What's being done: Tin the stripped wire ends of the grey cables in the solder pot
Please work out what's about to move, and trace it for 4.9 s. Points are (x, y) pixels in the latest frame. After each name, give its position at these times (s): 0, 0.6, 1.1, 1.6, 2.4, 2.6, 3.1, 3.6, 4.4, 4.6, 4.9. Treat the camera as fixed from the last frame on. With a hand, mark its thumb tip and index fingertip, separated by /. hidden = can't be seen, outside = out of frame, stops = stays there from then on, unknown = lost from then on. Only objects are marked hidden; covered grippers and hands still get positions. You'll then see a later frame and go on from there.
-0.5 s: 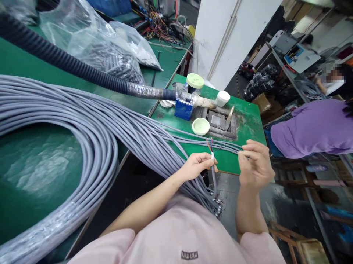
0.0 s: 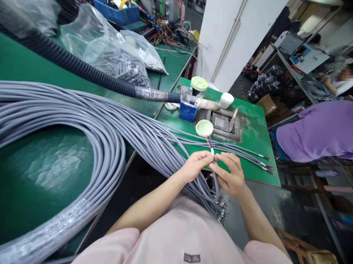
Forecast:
grey cable with stripped wire ends: (215, 178) (258, 152) (229, 135) (223, 134) (237, 123) (233, 122) (229, 124) (232, 182) (219, 172) (218, 171) (222, 190)
left hand: (214, 157)/(215, 160) (223, 178)/(222, 180) (223, 174)/(220, 175) (223, 174)/(220, 175) (222, 174)/(219, 175) (222, 174)/(219, 175) (222, 174)/(220, 176) (213, 155)/(218, 161) (220, 162)/(217, 165) (218, 159)/(214, 162) (221, 163)/(215, 169)
right hand: (217, 173)/(211, 168) (244, 129)/(241, 123) (212, 117)/(209, 117) (205, 117)/(203, 118) (233, 108)/(231, 109) (231, 108)/(229, 110) (228, 110)/(227, 111) (227, 169)/(220, 168) (223, 193)/(211, 193) (224, 193)/(216, 189) (222, 172)/(218, 173)

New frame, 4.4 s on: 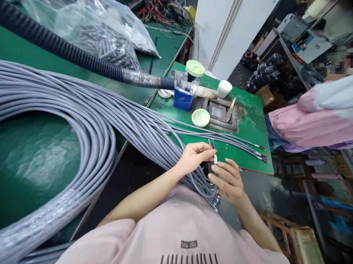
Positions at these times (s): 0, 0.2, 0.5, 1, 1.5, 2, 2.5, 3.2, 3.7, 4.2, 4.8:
grey cable with stripped wire ends: (216, 161) (214, 160) (218, 178) (219, 178) (221, 175) (224, 172) (243, 154) (238, 136) (237, 133) (238, 153) (218, 168)
left hand: (216, 151)/(213, 154) (214, 148)/(210, 151) (217, 152)/(212, 157) (217, 151)/(213, 152) (217, 151)/(210, 153) (215, 153)/(212, 155) (209, 148)/(211, 148) (209, 148)/(211, 149) (209, 149)/(211, 149) (211, 148)/(212, 148) (213, 147)/(211, 149)
right hand: (219, 181)/(207, 181) (220, 181)/(212, 177) (218, 161)/(215, 162) (216, 154)/(215, 157) (215, 152)/(217, 154) (218, 146)/(218, 150) (237, 126)/(239, 127) (222, 113)/(227, 114) (220, 114)/(223, 113) (228, 124)/(229, 120) (216, 149)/(218, 137)

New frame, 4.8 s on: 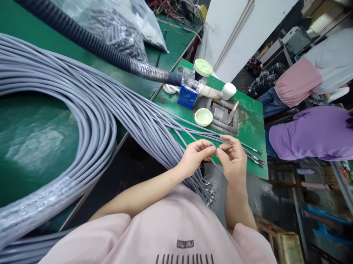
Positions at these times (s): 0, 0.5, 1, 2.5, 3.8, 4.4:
grey cable with stripped wire ends: hidden hidden hidden (221, 138) (214, 179) (214, 180)
left hand: (216, 148)/(213, 149) (215, 147)/(212, 149) (215, 147)/(212, 148) (214, 138)/(215, 134) (224, 153)/(216, 157) (218, 143)/(215, 143)
right hand: (218, 150)/(221, 138) (221, 147)/(224, 136) (221, 146)/(223, 136) (225, 174)/(223, 169) (210, 168)/(207, 169) (214, 160)/(208, 162)

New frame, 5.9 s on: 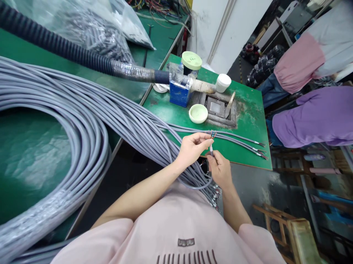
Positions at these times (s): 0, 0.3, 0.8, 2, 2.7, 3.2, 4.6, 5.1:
grey cable with stripped wire ends: (212, 176) (213, 176) (216, 178) (223, 178) (223, 137) (222, 136) (230, 127) (231, 131)
left hand: (214, 140)/(211, 139) (212, 141)/(210, 142) (219, 157)/(217, 159) (198, 134)/(197, 137) (200, 136)/(200, 139) stops
right hand: (209, 156)/(206, 159) (211, 154)/(206, 152) (218, 149)/(215, 151) (221, 145)/(221, 150) (203, 112)/(205, 115) (201, 113)/(202, 115) (222, 109)/(223, 111) (216, 105)/(218, 109)

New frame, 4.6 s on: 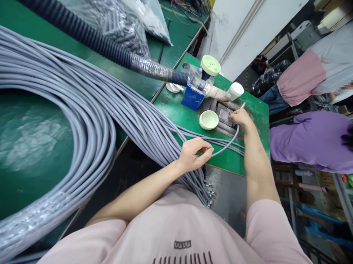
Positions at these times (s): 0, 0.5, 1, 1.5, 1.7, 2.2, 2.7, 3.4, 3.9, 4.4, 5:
grey cable with stripped wire ends: (235, 137) (239, 143) (232, 147) (239, 143) (239, 138) (235, 136) (234, 136) (231, 178) (229, 183) (225, 183) (222, 186)
left hand: (212, 149)/(212, 152) (213, 150)/(212, 152) (213, 150)/(212, 152) (213, 150)/(212, 152) (211, 149)/(211, 151) (211, 149)/(211, 151) (212, 149)/(211, 151) (221, 150)/(218, 142) (219, 158)/(219, 155) (225, 163)/(228, 165) (232, 182)/(223, 183)
right hand: (230, 117)/(231, 120) (227, 115)/(229, 119) (212, 119)/(212, 121) (226, 115)/(226, 119) (232, 115)/(232, 119) (231, 117)/(231, 119) (231, 117)/(230, 120) (221, 142)/(222, 149) (224, 159)/(220, 147) (224, 166)/(223, 154) (228, 159)/(227, 168)

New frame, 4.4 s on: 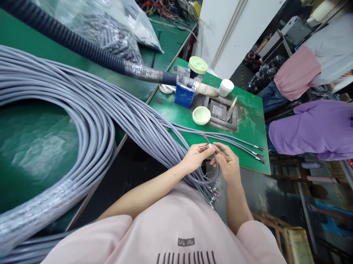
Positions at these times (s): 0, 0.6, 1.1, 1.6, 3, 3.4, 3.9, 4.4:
grey cable with stripped wire ends: (218, 169) (215, 171) (214, 175) (213, 175) (206, 169) (205, 172) stops
left hand: (216, 150)/(221, 153) (224, 167)/(217, 170) (221, 161)/(222, 167) (220, 159)/(217, 162) (206, 149)/(212, 154) (208, 155)/(213, 161) (211, 159)/(214, 166) (210, 160)/(213, 167)
right hand: (216, 153)/(215, 143) (219, 146)/(219, 155) (223, 147)/(218, 146) (235, 136)/(232, 137) (223, 144)/(220, 144) (216, 142)/(215, 142) (213, 141)/(213, 141) (212, 143)/(211, 142)

